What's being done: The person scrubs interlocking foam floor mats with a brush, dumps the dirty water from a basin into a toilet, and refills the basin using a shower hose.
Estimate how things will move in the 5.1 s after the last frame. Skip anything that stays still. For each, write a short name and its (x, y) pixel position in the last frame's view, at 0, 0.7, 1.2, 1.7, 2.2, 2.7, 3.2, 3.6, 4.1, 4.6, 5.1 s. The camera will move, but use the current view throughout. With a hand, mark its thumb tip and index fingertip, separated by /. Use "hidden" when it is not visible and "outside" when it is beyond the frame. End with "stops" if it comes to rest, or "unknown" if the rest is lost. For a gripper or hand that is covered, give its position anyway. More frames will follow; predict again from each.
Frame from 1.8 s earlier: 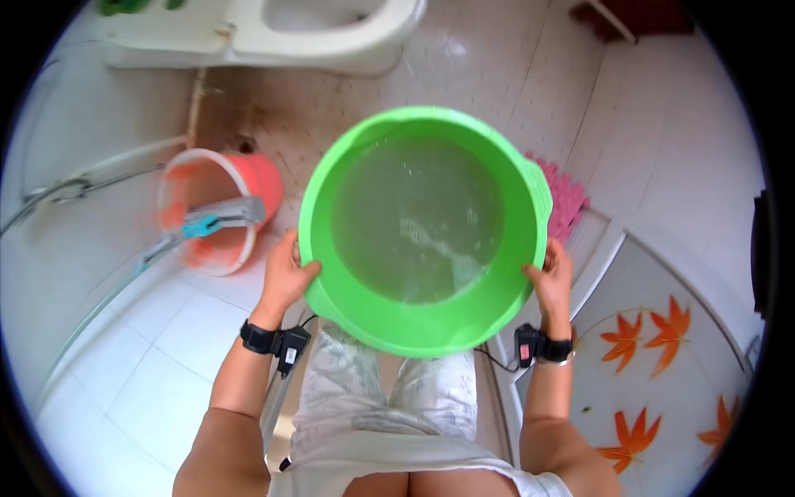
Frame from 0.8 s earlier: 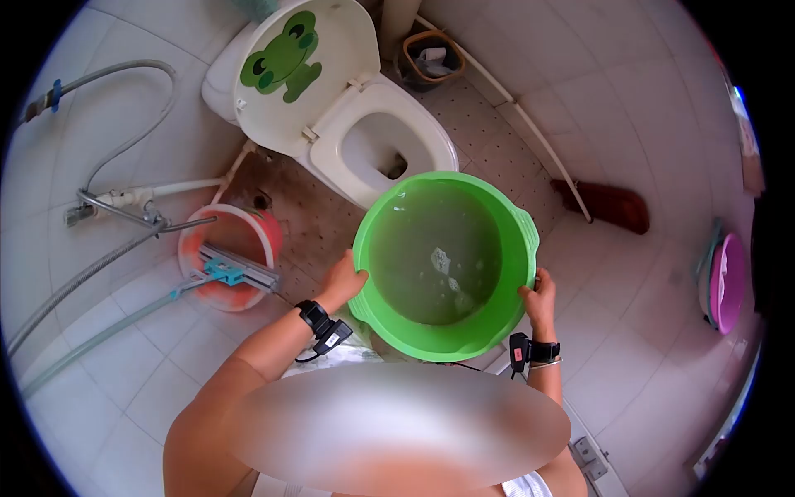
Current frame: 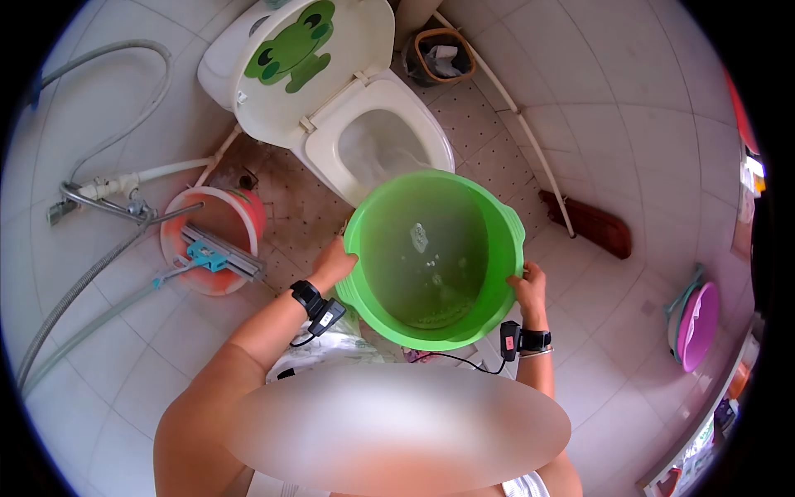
green plastic basin: (431, 261) (428, 257) (425, 257) (425, 250) (425, 246) (430, 254) (442, 306) (455, 304) (462, 278) (438, 223) (449, 220)
left hand: (352, 256)/(349, 245) (349, 247)/(349, 240) (345, 243)/(347, 242) (342, 229)/(341, 231) (343, 214)/(346, 225) (351, 238)/(349, 236) (387, 287)/(381, 267) (386, 290)/(381, 266) (377, 263)/(370, 240) (372, 250)/(363, 230) (387, 256)/(396, 249)
right hand: (512, 278)/(515, 266) (508, 269)/(511, 260) (507, 260)/(507, 257) (505, 225)/(503, 230) (504, 189)/(505, 201) (516, 239)/(514, 242) (483, 340)/(490, 330) (497, 342)/(508, 330) (543, 294)/(551, 276) (498, 169)/(504, 147) (455, 117)/(459, 108)

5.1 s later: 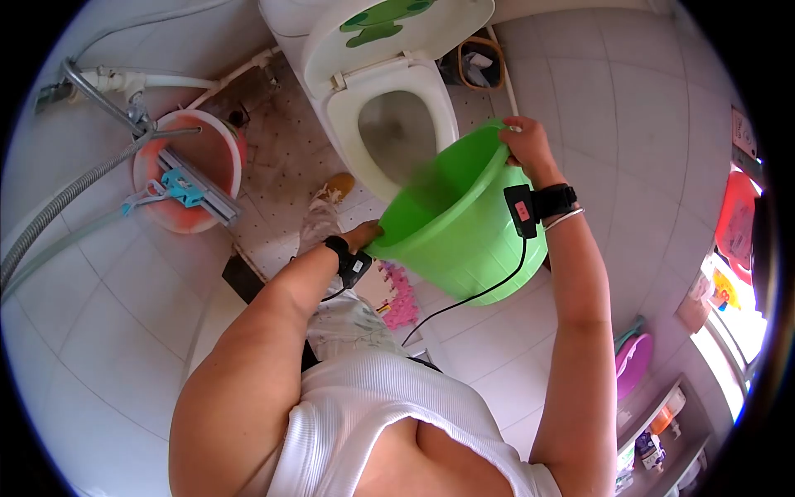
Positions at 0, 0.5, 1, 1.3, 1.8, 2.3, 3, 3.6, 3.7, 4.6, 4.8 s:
green plastic basin: (457, 215) (465, 215) (445, 280) (321, 291) (182, 331) (171, 337) (167, 357) (160, 350) (155, 360) (140, 358) (113, 347)
left hand: (383, 231)/(389, 226) (387, 234)/(395, 235) (352, 271)/(361, 269) (252, 333)/(258, 319) (190, 375)/(189, 368) (202, 397)/(195, 389) (197, 410)/(193, 398) (192, 397)/(184, 387) (187, 401)/(180, 390) (158, 389)/(155, 378) (148, 383)/(137, 371)
right hand: (502, 133)/(503, 125) (507, 115)/(509, 110) (548, 312)/(556, 282) (506, 347)/(525, 309) (209, 318)/(195, 272) (71, 98)/(88, 68) (52, 159)/(45, 149) unknown

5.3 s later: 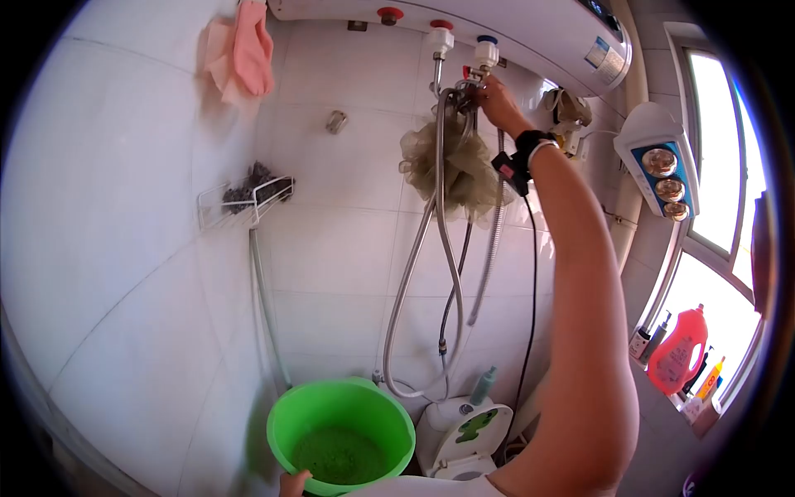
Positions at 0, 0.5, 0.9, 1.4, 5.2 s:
green plastic basin: (340, 435) (359, 443) (388, 442) (394, 431) hidden
metal shower hose: (455, 276) (419, 286) (441, 295) stops
left hand: (312, 490)/(308, 478) (319, 471)/(321, 465) (342, 467)/(343, 465) (360, 480)/(355, 471) unknown
right hand: (478, 96)/(472, 91) (490, 179)/(492, 168) (466, 272)/(468, 255) (575, 217)/(582, 191) unknown

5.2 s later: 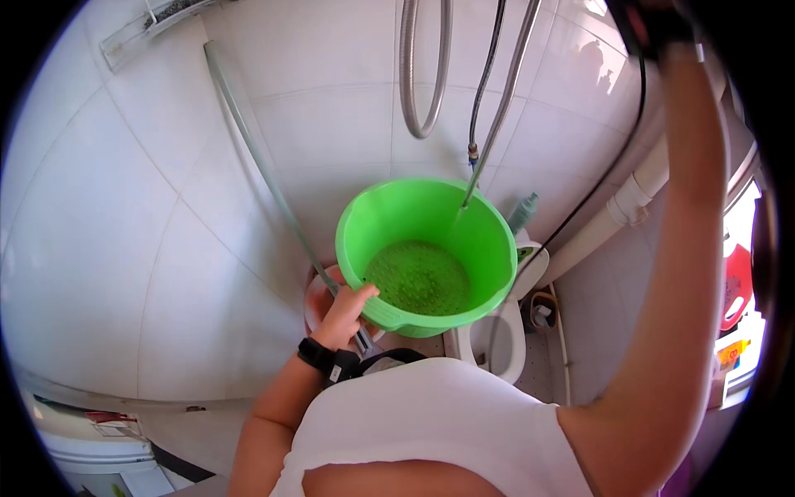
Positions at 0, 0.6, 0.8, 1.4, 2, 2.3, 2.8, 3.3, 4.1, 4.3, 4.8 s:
green plastic basin: hidden (430, 271) (430, 272) (429, 265) (415, 252) (420, 253) (427, 257) (426, 256) (426, 260) (428, 261) (419, 260)
metal shower hose: (503, 106) (497, 111) (483, 116) (471, 128) (479, 137) (477, 133) (459, 139) (458, 139) (450, 138) (443, 137) (475, 127)

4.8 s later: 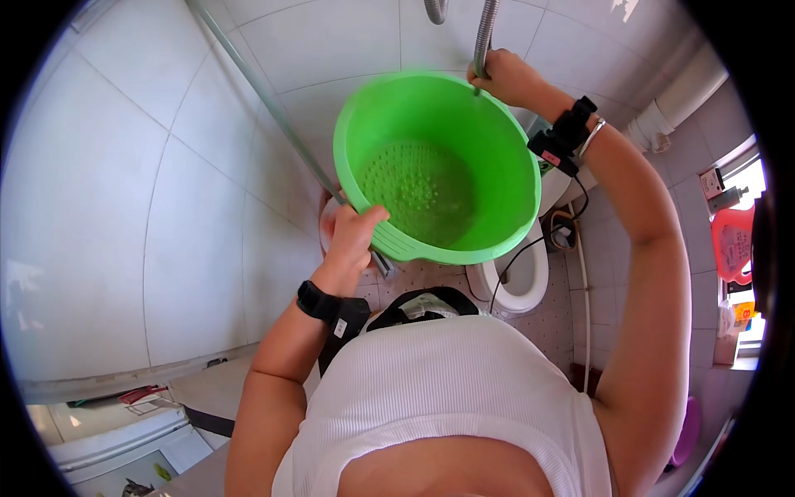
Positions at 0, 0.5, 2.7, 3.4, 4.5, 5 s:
green plastic basin: (437, 168) (437, 174) (382, 205) (477, 273) (541, 293) (548, 286)
metal shower hose: (484, 32) (481, 37) (496, 1) stops
left hand: (384, 211)/(387, 202) (384, 213)/(387, 210) (335, 250)/(337, 240) (419, 283)/(423, 281) (497, 294)/(491, 295) (486, 330)/(497, 317)
right hand: (476, 85)/(477, 80) (480, 89)/(484, 84) (507, 200)/(512, 180) (523, 323)/(520, 322) (581, 270)/(580, 268) (574, 237)/(575, 239)

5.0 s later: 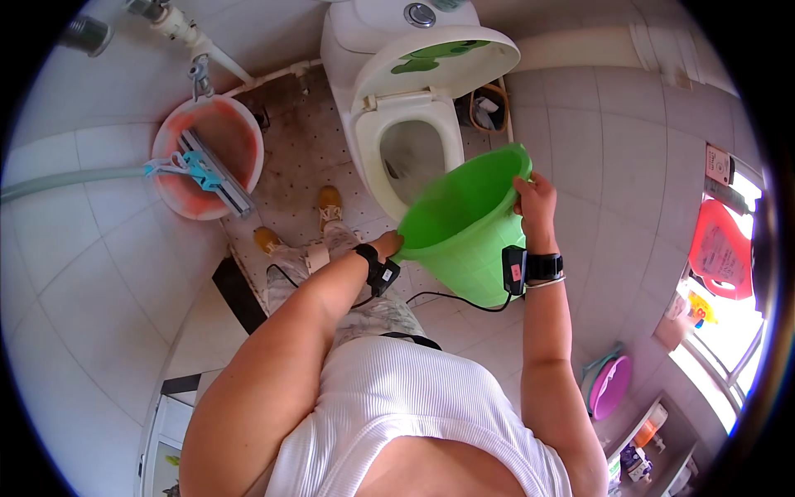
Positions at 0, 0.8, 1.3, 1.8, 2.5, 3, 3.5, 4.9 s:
green plastic basin: (467, 225) (481, 234) (431, 250) (206, 276) hidden hidden (239, 351) (177, 353)
left hand: (386, 265)/(399, 244) (414, 242)/(415, 236) (295, 279)/(314, 262) (163, 353)/(167, 331) unknown
right hand: (515, 177)/(516, 174) (541, 193)/(548, 188) (575, 309)/(582, 268) unknown

